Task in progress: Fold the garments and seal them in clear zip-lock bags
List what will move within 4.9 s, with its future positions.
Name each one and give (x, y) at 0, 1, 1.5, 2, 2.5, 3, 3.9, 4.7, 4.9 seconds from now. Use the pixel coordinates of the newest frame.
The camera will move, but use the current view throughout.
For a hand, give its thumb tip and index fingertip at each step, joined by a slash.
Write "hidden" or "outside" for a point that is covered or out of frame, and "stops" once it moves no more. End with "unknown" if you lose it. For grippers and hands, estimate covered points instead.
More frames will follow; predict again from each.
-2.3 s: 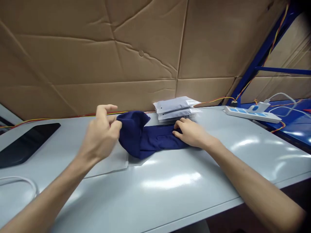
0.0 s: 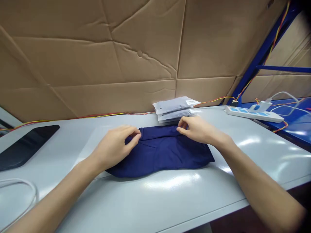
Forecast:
navy blue garment: (158, 152) (154, 170) (153, 170) (154, 170) (154, 170) (153, 170) (152, 171) (149, 169) (148, 176)
left hand: (139, 135)/(138, 139) (131, 127)/(133, 122) (140, 141)/(140, 136) (139, 141)/(139, 134) (140, 141)/(138, 134) (139, 141)/(138, 137) (133, 133)/(130, 139) (130, 128)/(127, 130) (135, 138)/(135, 139)
right hand: (179, 129)/(180, 131) (181, 121)/(179, 120) (176, 132)/(177, 131) (176, 132)/(176, 130) (176, 132)/(176, 130) (176, 132)/(176, 130) (180, 127)/(180, 129) (186, 122)/(184, 122) (185, 132)/(186, 135)

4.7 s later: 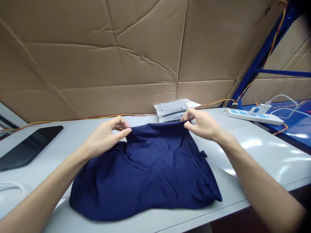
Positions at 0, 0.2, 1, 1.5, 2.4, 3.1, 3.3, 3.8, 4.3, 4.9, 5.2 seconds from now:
navy blue garment: (151, 170) (149, 176) (153, 157) (153, 155) (153, 155) (153, 155) (153, 155) (153, 155) (150, 156) (151, 146) (151, 145)
left hand: (133, 130)/(129, 131) (137, 139)/(137, 140) (140, 142)/(140, 140) stops
right hand: (187, 124)/(185, 123) (186, 134)/(187, 137) (181, 132)/(181, 133) (180, 131)/(180, 131) (183, 133)/(180, 130) (183, 132)/(180, 130) (183, 132)/(180, 130) (183, 132)/(180, 130) (198, 162)/(191, 155) (193, 134)/(188, 133) (185, 131)/(182, 131)

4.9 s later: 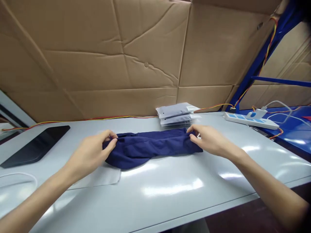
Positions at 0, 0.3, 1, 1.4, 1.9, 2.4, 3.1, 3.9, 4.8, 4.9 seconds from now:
navy blue garment: (153, 146) (152, 145) (152, 146) (152, 146) (152, 146) (152, 146) (151, 147) (160, 145) (168, 144) (168, 144)
left hand: (115, 141)/(114, 143) (117, 141)/(120, 137) (113, 135)/(110, 137) (108, 139)/(108, 140) (110, 138)/(107, 139) (109, 138)/(107, 141) (109, 134)/(106, 139) (140, 125)/(136, 130) (152, 148)/(150, 135) (150, 147)/(148, 133)
right hand: (192, 136)/(188, 135) (185, 133)/(182, 133) (181, 132)/(181, 134) (181, 131)/(187, 132) (181, 132)/(184, 128) (181, 134)/(182, 129) (179, 136)/(179, 130) (181, 132)/(181, 127) stops

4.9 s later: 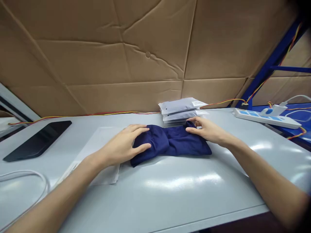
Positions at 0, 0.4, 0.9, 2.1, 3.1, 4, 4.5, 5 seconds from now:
navy blue garment: (170, 142) (172, 142) (176, 139) (176, 158) (159, 169) (151, 156) (149, 151) (147, 142)
clear zip-lock bag: (96, 150) (96, 150) (96, 150) (121, 149) (123, 149) (141, 135) (137, 135) (134, 131)
left hand: (151, 145)/(149, 130) (144, 148)/(143, 130) (156, 151)/(152, 133) (139, 145)/(145, 141) (154, 147)/(152, 151) (137, 143)/(138, 145) (133, 144)/(133, 148) (132, 144)/(133, 147)
right hand: (186, 127)/(186, 121) (188, 126)/(186, 118) (181, 117)/(180, 110) (172, 141)/(168, 137) (159, 147)/(153, 149) (151, 163)/(150, 149) (150, 154)/(148, 143) (141, 146)/(143, 141)

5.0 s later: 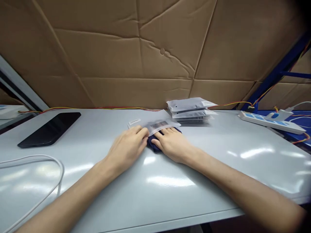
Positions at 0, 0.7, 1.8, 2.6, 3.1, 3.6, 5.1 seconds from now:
navy blue garment: (158, 137) (160, 135) (162, 130) (166, 128) (165, 127) (164, 128) (161, 132)
clear zip-lock bag: (154, 123) (159, 126) (160, 130) (165, 128) (165, 127) (164, 128) (161, 132)
left hand: (145, 137)/(145, 141) (150, 145)/(142, 139) (144, 152)/(156, 146) (161, 145)/(156, 148) (158, 148)/(159, 151) (157, 147)/(159, 149) (151, 145)/(157, 154)
right hand: (153, 140)/(153, 136) (171, 144)/(169, 129) (182, 130)/(178, 130) (162, 149)/(161, 146) (162, 151)/(163, 149) (163, 150)/(164, 149) (181, 127)/(181, 132)

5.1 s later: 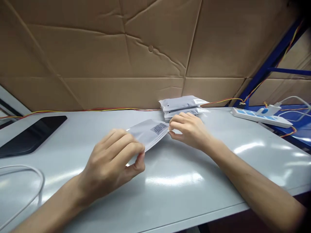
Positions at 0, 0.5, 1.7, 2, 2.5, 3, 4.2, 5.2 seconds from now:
navy blue garment: (145, 135) (149, 142) (108, 117) stops
clear zip-lock bag: (145, 135) (149, 144) (107, 119) stops
frosted zip bag with dark garment inside: (182, 103) (182, 103) (183, 102) (173, 106) (152, 136) (153, 165) (156, 158) (147, 147)
left hand: (137, 149)/(142, 158) (146, 163)/(151, 166) (130, 117)/(122, 114) (124, 114)/(118, 110) (151, 134)/(152, 129) (166, 168)/(162, 148) (168, 155)/(164, 138) (156, 139)/(152, 131)
right hand: (172, 127)/(173, 132) (175, 127)/(173, 128) (204, 109)/(205, 101) (192, 109)/(189, 109) (156, 150)/(158, 145) (171, 127)/(172, 130) (169, 132)/(174, 139) (172, 153)/(180, 159)

